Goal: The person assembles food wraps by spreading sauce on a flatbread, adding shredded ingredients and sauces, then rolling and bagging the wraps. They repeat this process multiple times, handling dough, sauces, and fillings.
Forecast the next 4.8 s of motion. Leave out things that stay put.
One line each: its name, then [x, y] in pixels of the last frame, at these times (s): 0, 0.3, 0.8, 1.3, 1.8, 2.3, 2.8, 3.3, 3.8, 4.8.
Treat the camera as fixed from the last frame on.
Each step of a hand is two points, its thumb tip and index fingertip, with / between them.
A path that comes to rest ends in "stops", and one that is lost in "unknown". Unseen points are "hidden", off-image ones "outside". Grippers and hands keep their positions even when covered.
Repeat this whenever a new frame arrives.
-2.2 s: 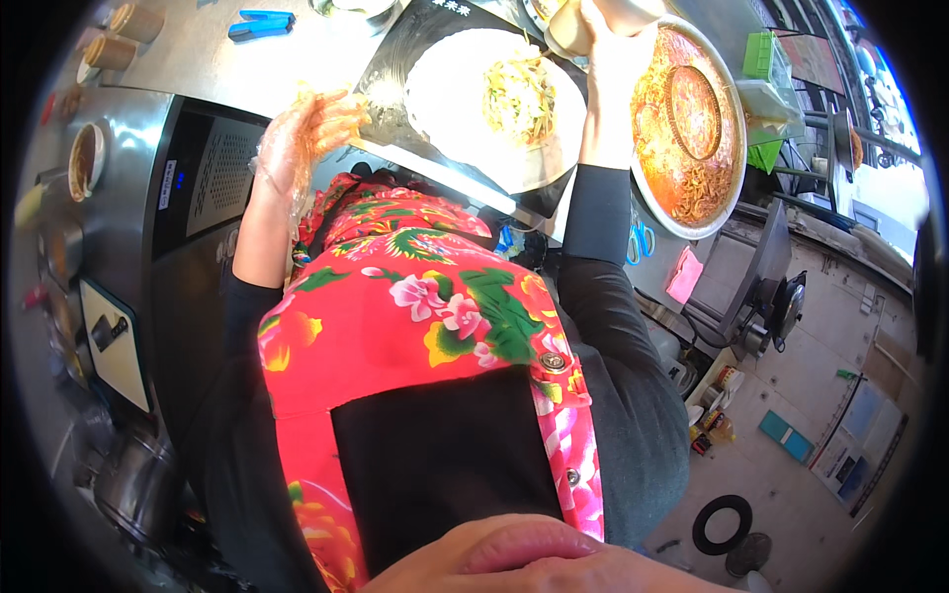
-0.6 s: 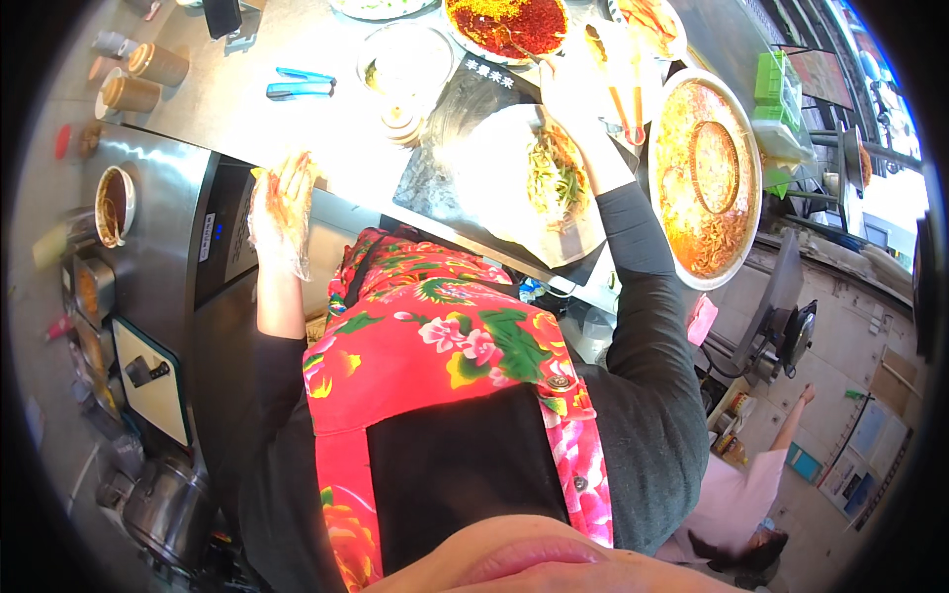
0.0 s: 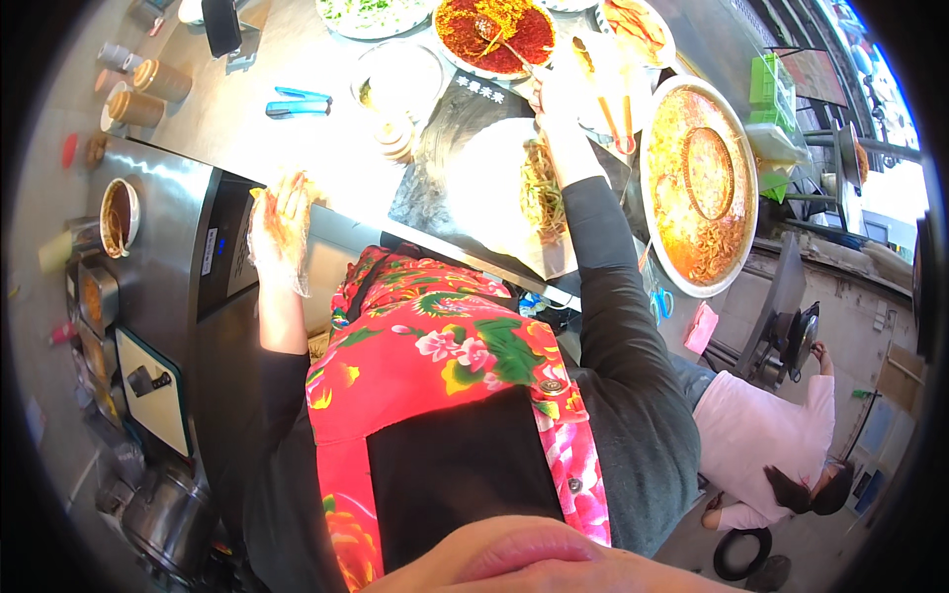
shredded vegetable filling: [540, 193] [540, 193] [540, 193] [540, 193] [540, 193] [540, 193] [531, 197] [539, 203] [536, 198] [519, 174]
metal chili sauce spoon: [516, 56] [559, 30] [586, 187] [557, 140] [526, 94] stops
red-handled tongs: [609, 104] [609, 104] [609, 104] [609, 104] [603, 89] [574, 176] [583, 184] [598, 193] [597, 186] [570, 264]
left hand: [261, 188]/[285, 170] [272, 177]/[295, 160] [278, 174]/[300, 159] [274, 179]/[296, 159] [250, 249]/[267, 224] [348, 207]/[376, 195] [477, 185]/[485, 181] [517, 149]/[519, 142] [513, 171]/[513, 157] [541, 128]/[544, 118]
right hand: [536, 66]/[532, 71] [601, 59]/[598, 61] [610, 221]/[609, 207] [537, 103]/[547, 85] [605, 77]/[621, 55] [602, 215]/[604, 188] [602, 209]/[606, 174] [627, 217]/[627, 190] [617, 220]/[618, 186] [567, 290]/[588, 267]

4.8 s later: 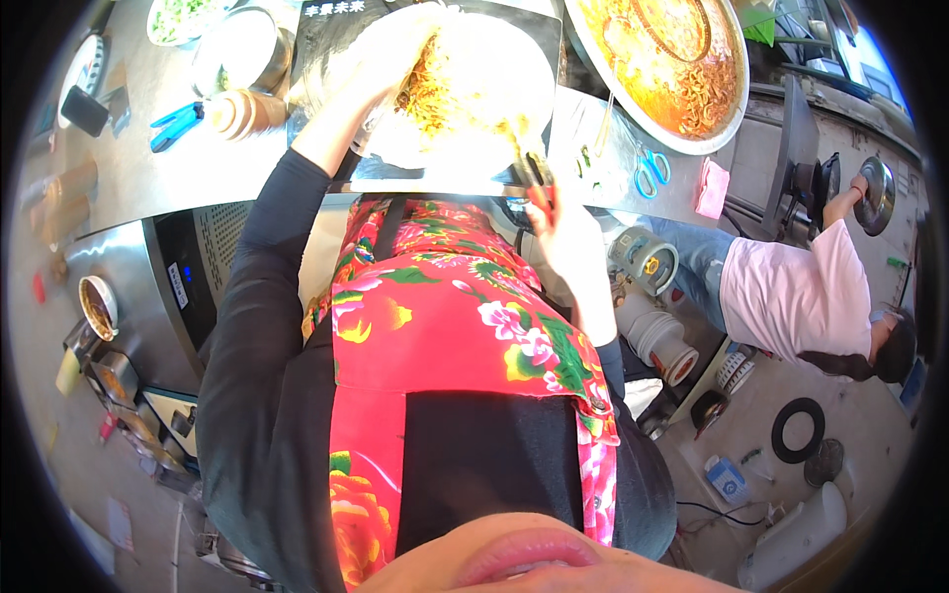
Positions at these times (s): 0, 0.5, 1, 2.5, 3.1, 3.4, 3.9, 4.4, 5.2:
white flatbread wrap: [460, 89] [460, 89] [445, 104] [461, 74] [445, 73] [444, 75] [419, 75] [405, 73] [424, 127]
shredded vegetable filling: [427, 86] [446, 92] [463, 97] [461, 69] hidden hidden hidden hidden hidden
red-handled tongs: [531, 166] [532, 113] outside stops
left hand: [431, 26]/[436, 13] [388, 101]/[394, 93] [399, 174]/[402, 161] [481, 112]/[491, 83] [494, 125]/[493, 100] [488, 126]/[479, 96] [429, 105]/[401, 88] [414, 82]/[382, 57] [430, 125]/[418, 87]
right hand: [532, 199]/[553, 164] [586, 147]/[580, 97] [494, 86]/[491, 81] [545, 104]/[556, 90] [423, 94]/[417, 84] [493, 61]/[453, 56] [457, 103]/[414, 79] [440, 81]/[400, 60] [455, 127]/[439, 109]

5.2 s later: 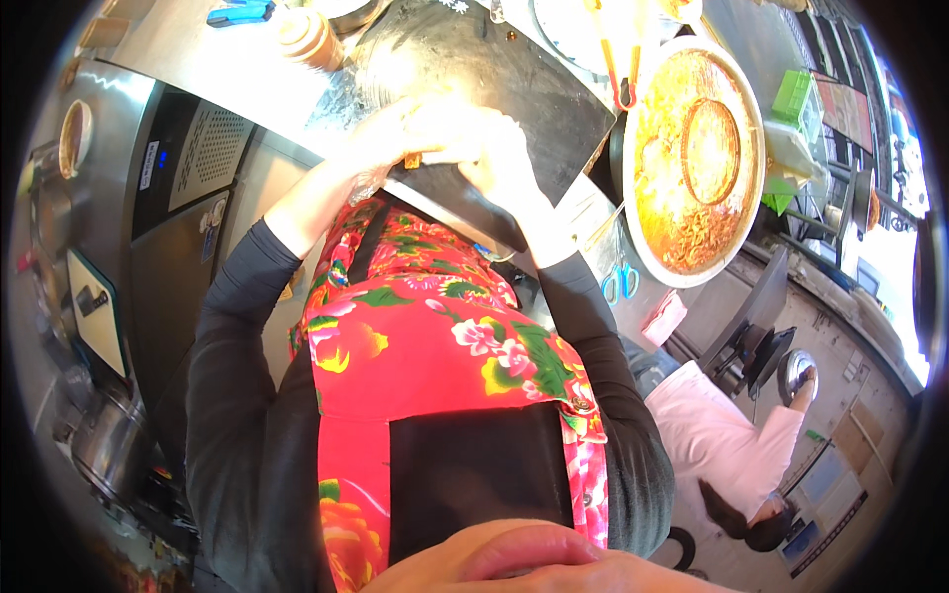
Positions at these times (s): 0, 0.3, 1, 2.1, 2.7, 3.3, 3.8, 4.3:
white flatbread wrap: [442, 130] [486, 102] [469, 99] stops
clear plastic bag: hidden hidden hidden hidden [440, 286] [472, 268] [496, 234] [419, 189]
left hand: [453, 129]/[459, 91] [467, 121]/[482, 65] [485, 201]/[507, 217] [408, 156]/[417, 156] [412, 311]/[432, 280] [460, 225]/[455, 231] [481, 210]/[466, 195] [438, 150]/[461, 123]
right hand: [468, 144]/[463, 121] [473, 119]/[469, 94] [442, 251]/[458, 245] [522, 261]/[525, 262] [435, 280]/[432, 279] [531, 296]/[519, 270] [492, 202]/[494, 185] [469, 180]/[479, 161]

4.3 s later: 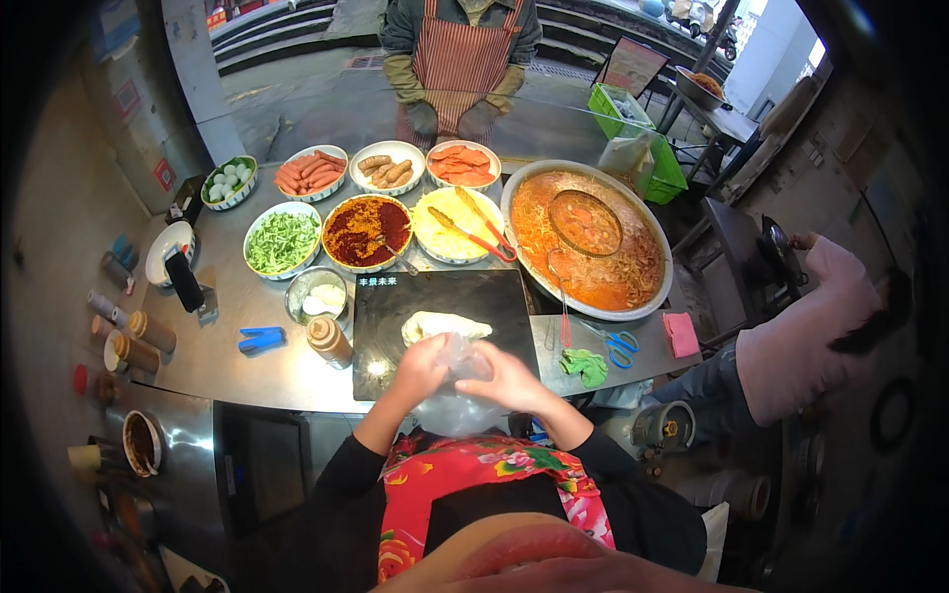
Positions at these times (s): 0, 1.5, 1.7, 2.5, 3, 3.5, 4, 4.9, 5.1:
white flatbread wrap: [442, 326] [422, 330] [431, 322] [431, 445] [205, 475] [182, 469] [166, 466] [185, 461] [177, 468]
clear plastic bag: [457, 391] [442, 329] [443, 319] [411, 441] [203, 479] [180, 455] [158, 476] [180, 459] [173, 465]
left hand: [451, 363]/[451, 341] [393, 373]/[392, 367] [420, 336]/[422, 305] [408, 434]/[434, 422] [209, 494]/[216, 464] [172, 474]/[183, 452] [186, 481]/[177, 450] [196, 470]/[189, 456] [183, 468]/[176, 457]
right hand: [478, 365]/[475, 352] [448, 343]/[435, 315] [452, 339]/[448, 322] [400, 373]/[389, 373] [261, 468]/[257, 475] [205, 367]/[207, 360] [170, 474]/[176, 456] [185, 452]/[194, 459] [183, 458]/[186, 458]

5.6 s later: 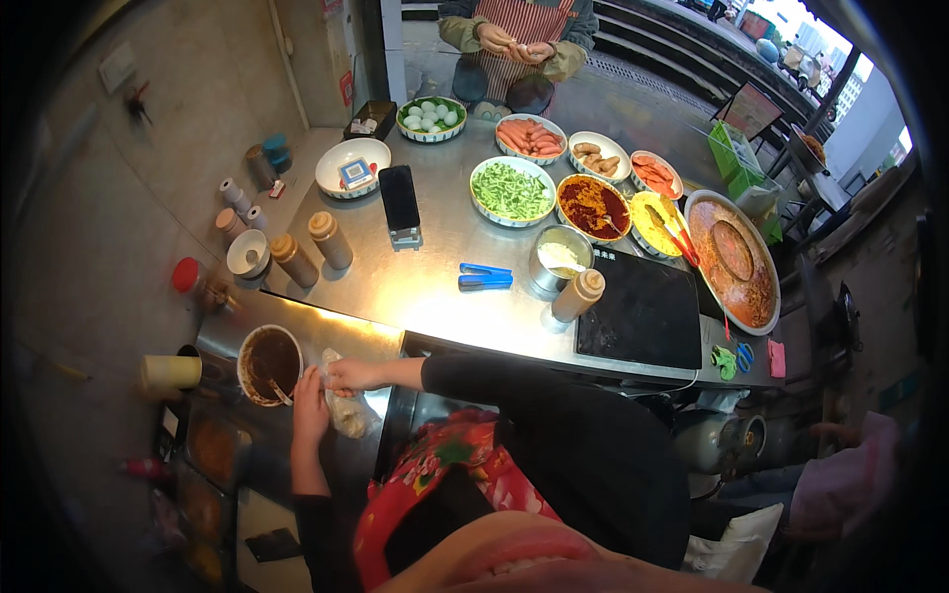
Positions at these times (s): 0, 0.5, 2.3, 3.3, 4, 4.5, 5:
white flatbread wrap: [342, 400] [350, 425] stops
clear plastic bag: [341, 396] [337, 409] [357, 430] stops
clear disposable plastic glove: hidden hidden hidden hidden [613, 453] [589, 531] outside
left hand: [317, 386]/[317, 376] [320, 405]/[322, 405] [577, 455]/[576, 451] [604, 271]/[604, 262] [592, 461]/[601, 438] [583, 554]/[577, 541] outside
right hand: [327, 385]/[332, 389] [330, 402]/[327, 399] [613, 469]/[602, 462] [592, 445]/[589, 440] [613, 455]/[628, 434] [604, 515]/[601, 510] [547, 565]/[549, 559]

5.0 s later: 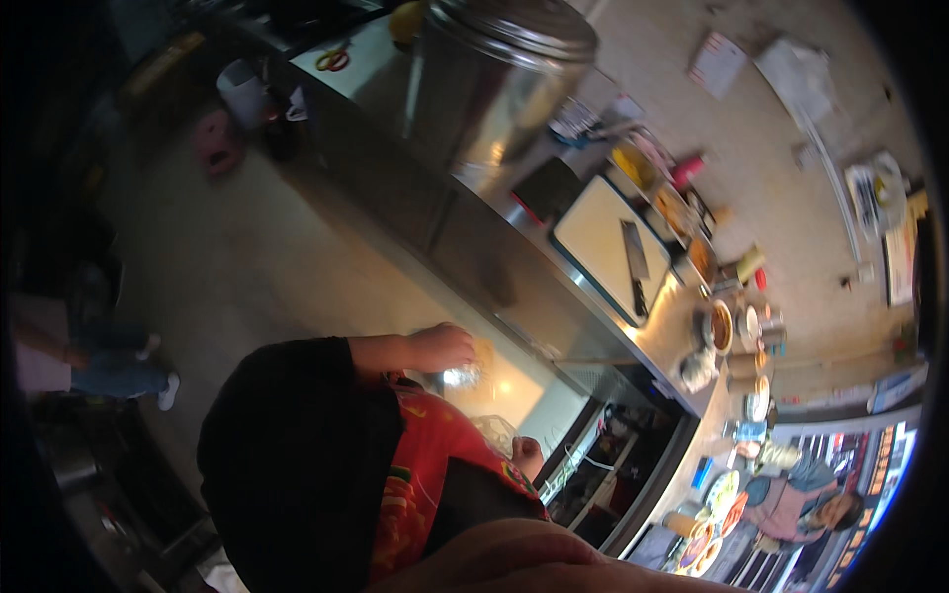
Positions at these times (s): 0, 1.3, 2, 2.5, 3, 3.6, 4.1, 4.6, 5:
clear disposable plastic glove: [460, 374] hidden hidden [349, 222] [227, 103] [118, 93] [119, 64] [186, 4] [206, 27]
left hand: [465, 363]/[466, 360] [263, 66]/[267, 66] [270, 62]/[272, 65] [267, 72]/[265, 78] [231, 101]/[242, 101] [117, 101]/[129, 97] [114, 68]/[119, 65] [133, 56]/[137, 54] [133, 95]/[137, 100]
right hand: [516, 437]/[520, 441] [427, 187]/[432, 193] [329, 207]/[331, 216] [338, 233]/[341, 240] [230, 92]/[232, 89] [118, 96]/[115, 92] [122, 66]/[122, 64] [182, 6]/[179, 10] [203, 28]/[203, 29]

